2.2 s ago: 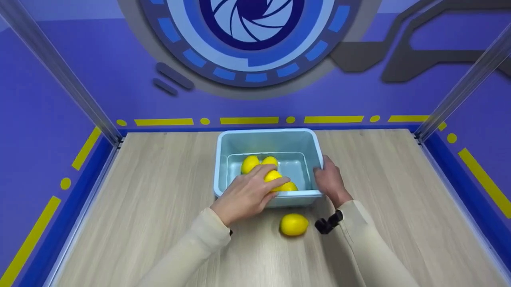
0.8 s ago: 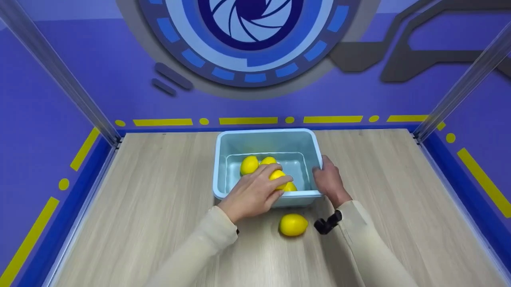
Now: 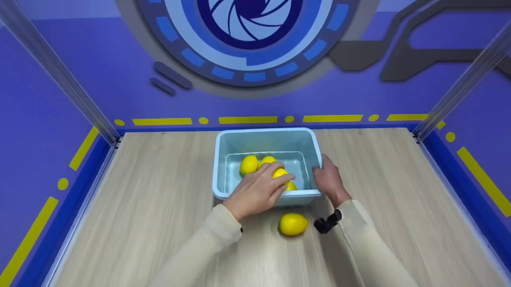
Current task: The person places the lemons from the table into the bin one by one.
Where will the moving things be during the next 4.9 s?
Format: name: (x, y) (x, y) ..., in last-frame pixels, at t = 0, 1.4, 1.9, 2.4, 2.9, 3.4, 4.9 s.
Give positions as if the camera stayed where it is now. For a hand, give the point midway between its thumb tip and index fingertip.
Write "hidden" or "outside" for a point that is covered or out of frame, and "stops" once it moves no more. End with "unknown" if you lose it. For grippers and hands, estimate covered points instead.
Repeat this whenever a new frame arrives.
yellow lemon: (279, 178) (284, 178) (286, 178) (288, 179) (290, 179) (291, 181) (296, 183)
left hand: (293, 185) (298, 184) (300, 184) (302, 185) stops

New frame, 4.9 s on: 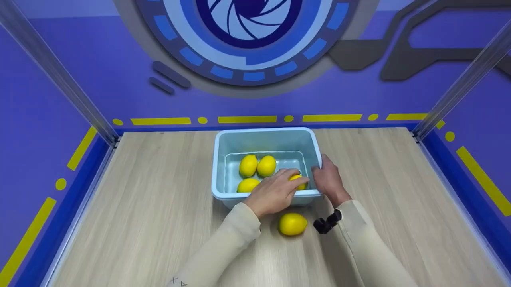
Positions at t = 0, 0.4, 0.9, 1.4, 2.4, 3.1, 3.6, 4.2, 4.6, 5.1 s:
yellow lemon: (295, 183) (294, 183) (281, 178) stops
left hand: (306, 186) (306, 186) (308, 188) (307, 191) (307, 196) (309, 201) (309, 208) (310, 216) (311, 221) (309, 223)

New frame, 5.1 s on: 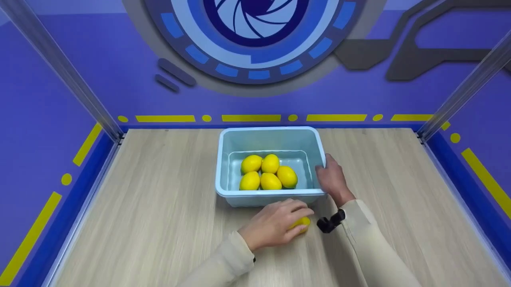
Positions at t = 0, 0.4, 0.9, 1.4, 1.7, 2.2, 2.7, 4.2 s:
left hand: (312, 222) (312, 224) (310, 226) (309, 228) (309, 227) (307, 228) stops

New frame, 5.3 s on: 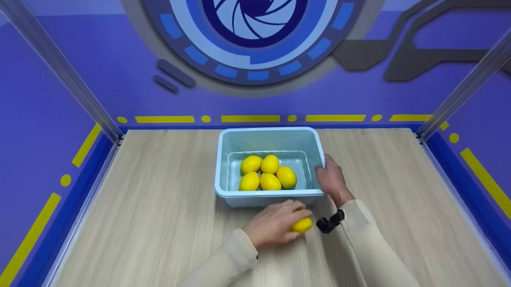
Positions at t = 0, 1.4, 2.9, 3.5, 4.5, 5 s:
yellow lemon: (299, 222) (298, 219) (301, 215) (302, 210) (301, 203) (300, 198)
left hand: (309, 226) (307, 224) (309, 221) (310, 216) (309, 208) (308, 204)

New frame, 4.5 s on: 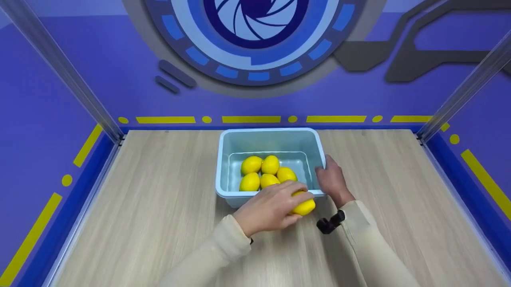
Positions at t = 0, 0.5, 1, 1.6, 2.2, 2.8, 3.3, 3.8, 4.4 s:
yellow lemon: (302, 203) (301, 199) (300, 194) (299, 186) (300, 181) (298, 178) (297, 179) (299, 181) (296, 184)
left hand: (310, 209) (309, 204) (308, 199) (308, 191) (309, 187) (310, 185) (312, 187) (315, 194) (312, 197)

